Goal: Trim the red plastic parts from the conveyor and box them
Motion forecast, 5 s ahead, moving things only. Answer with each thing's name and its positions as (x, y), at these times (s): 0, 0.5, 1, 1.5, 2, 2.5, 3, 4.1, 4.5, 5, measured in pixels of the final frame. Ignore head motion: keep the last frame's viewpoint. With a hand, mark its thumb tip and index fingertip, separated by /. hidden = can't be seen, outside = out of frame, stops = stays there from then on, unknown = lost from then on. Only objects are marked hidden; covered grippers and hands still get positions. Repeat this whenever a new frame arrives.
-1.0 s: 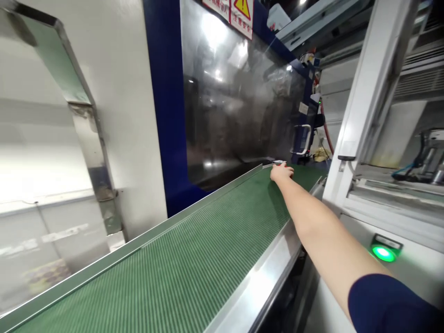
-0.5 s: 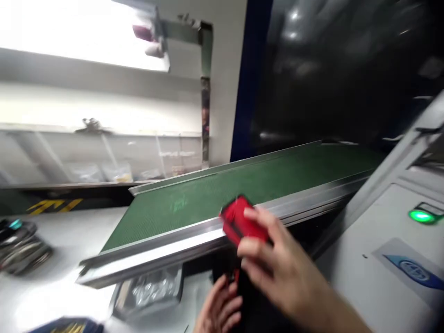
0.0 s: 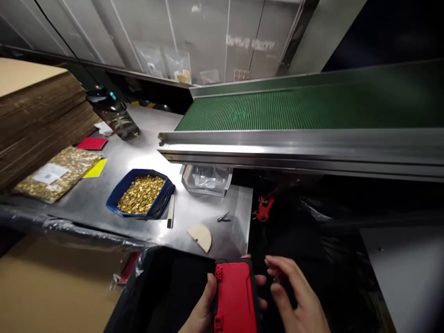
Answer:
red and black plastic housing: (236, 298) (245, 315) (247, 292) (256, 310) outside outside outside stops
left hand: (210, 272)/(249, 267) (219, 287)/(250, 281) (264, 329)/(237, 255) (222, 267)/(239, 270) outside/(259, 302) outside/(254, 319) (232, 326)/(259, 326) (234, 322)/(256, 322) (230, 317)/(247, 313) (226, 317)/(247, 309)
right hand: (271, 283)/(264, 261) (245, 305)/(241, 266) (272, 289)/(260, 266) (267, 280)/(252, 264) (249, 251)/(241, 252) (223, 276)/(222, 294) (236, 280)/(236, 304) (242, 281)/(232, 294) (243, 284)/(233, 291) (251, 269)/(240, 281)

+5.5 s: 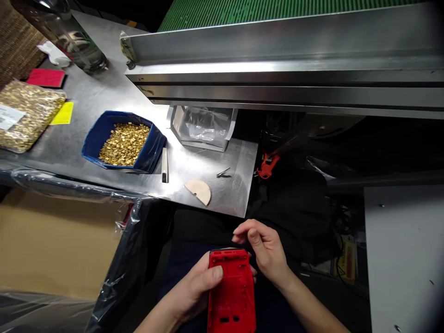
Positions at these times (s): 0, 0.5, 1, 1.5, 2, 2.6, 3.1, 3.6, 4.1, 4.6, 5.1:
red and black plastic housing: (232, 292) (229, 293) (227, 287) (228, 283) (234, 285) (231, 288) (234, 291) (231, 278) (242, 276) (238, 284) (229, 293)
metal nail clipper: (223, 173) (223, 173) (236, 192) (228, 260) (233, 251) (225, 257) (232, 182) (228, 178) stops
left hand: (224, 269)/(247, 258) (205, 271)/(240, 252) (218, 290)/(238, 252) (243, 292)/(249, 276) (233, 279)/(248, 258) (234, 286)/(248, 275) (236, 290)/(248, 275) (231, 263)/(233, 233) (217, 237)/(238, 229) (215, 256)/(214, 276) (200, 275)/(190, 310)
right hand: (247, 232)/(234, 238) (231, 184)/(228, 180) (238, 201)/(239, 199) (235, 273)/(229, 261) (247, 264)/(236, 250) (240, 265)/(228, 252) (230, 188)/(232, 179) (244, 262)/(242, 257) (257, 297)/(251, 305) (257, 303)/(243, 303) (254, 314)/(236, 319)

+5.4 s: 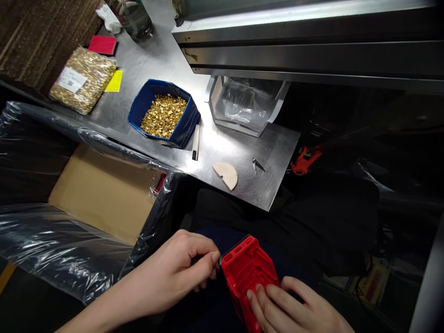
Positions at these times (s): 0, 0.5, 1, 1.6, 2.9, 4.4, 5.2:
red and black plastic housing: (250, 280) (248, 280) (249, 279) (250, 279) (269, 259) (266, 239) (262, 238)
left hand: (221, 254)/(213, 284) (221, 257)/(212, 286) (226, 257)/(218, 280) (229, 249)/(218, 270) (265, 225)/(270, 215) (271, 266)/(259, 202) (274, 269)/(260, 202)
right hand: (277, 306)/(251, 303) (273, 305)/(251, 302) (273, 304)/(250, 300) (269, 302)/(251, 295) (292, 248)/(280, 263) (284, 239)/(267, 235) (289, 233)/(271, 230)

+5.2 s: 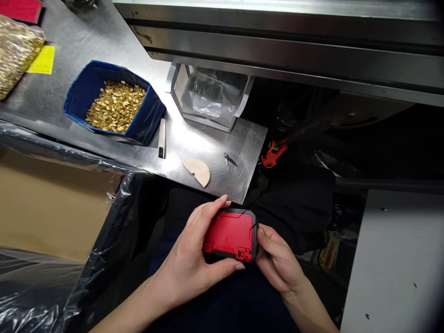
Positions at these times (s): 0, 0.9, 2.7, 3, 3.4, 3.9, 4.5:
red and black plastic housing: (230, 235) (231, 264) hidden hidden (210, 227) (208, 242) (183, 241)
red housing in clear bag: (114, 190) (114, 190) (45, 217) (80, 204) (94, 197) (112, 189) (112, 189)
left hand: (242, 263)/(226, 199) (205, 218)/(220, 219) (32, 204)/(69, 202) (75, 196)/(96, 191) unknown
right hand: (256, 226)/(240, 225) (254, 239)/(243, 250) unknown

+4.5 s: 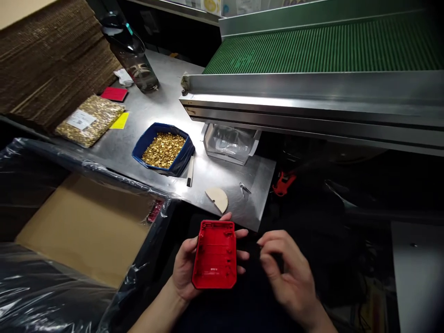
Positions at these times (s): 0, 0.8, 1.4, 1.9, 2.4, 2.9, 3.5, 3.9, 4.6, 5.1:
red and black plastic housing: (216, 254) (225, 256) (236, 250) (238, 257) (240, 249) (242, 246) (243, 250) (240, 247) (242, 247) (243, 242)
left hand: (199, 235)/(229, 217) (208, 235)/(239, 219) (230, 228)/(236, 220) (235, 228)/(243, 231) (236, 238)/(245, 234) (237, 244)/(245, 228) (247, 282)/(242, 229) (227, 228)/(234, 213) (233, 226)/(241, 221) (249, 262)/(245, 225)
right hand: (262, 260)/(259, 256) (265, 250)/(260, 248) (237, 267)/(233, 261) (244, 256)/(237, 271) (244, 254)/(234, 253) (246, 248)/(235, 244) (261, 238)/(245, 252) (243, 262)/(238, 272) (248, 248)/(238, 262) (252, 235)/(248, 253)

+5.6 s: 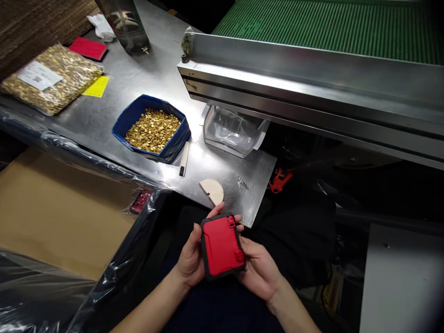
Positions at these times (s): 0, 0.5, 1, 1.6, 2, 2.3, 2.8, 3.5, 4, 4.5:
red and black plastic housing: (223, 245) (192, 253) (197, 254) (200, 253) (199, 250) (202, 251) (201, 249) stops
beige half-round pad: (213, 191) (207, 189) (218, 245) (205, 258) (207, 240) (212, 253) (208, 238) (208, 252) (205, 242) (198, 248)
left hand: (196, 219)/(221, 207) (172, 225)/(195, 216) (192, 224)/(208, 220) (197, 223)/(211, 226) (198, 221)/(211, 226) (200, 220)/(212, 224) (201, 219)/(212, 225) (201, 219)/(212, 226) (202, 220)/(211, 229) (202, 219)/(211, 229)
right hand: (236, 238)/(228, 241) (210, 197)/(213, 181) (225, 249)/(220, 242) (212, 261)/(214, 257) (208, 254)/(216, 254) (210, 254)/(215, 253) (208, 251)/(214, 251) (209, 251)/(214, 252) (205, 254)/(212, 254) (206, 257)/(214, 256)

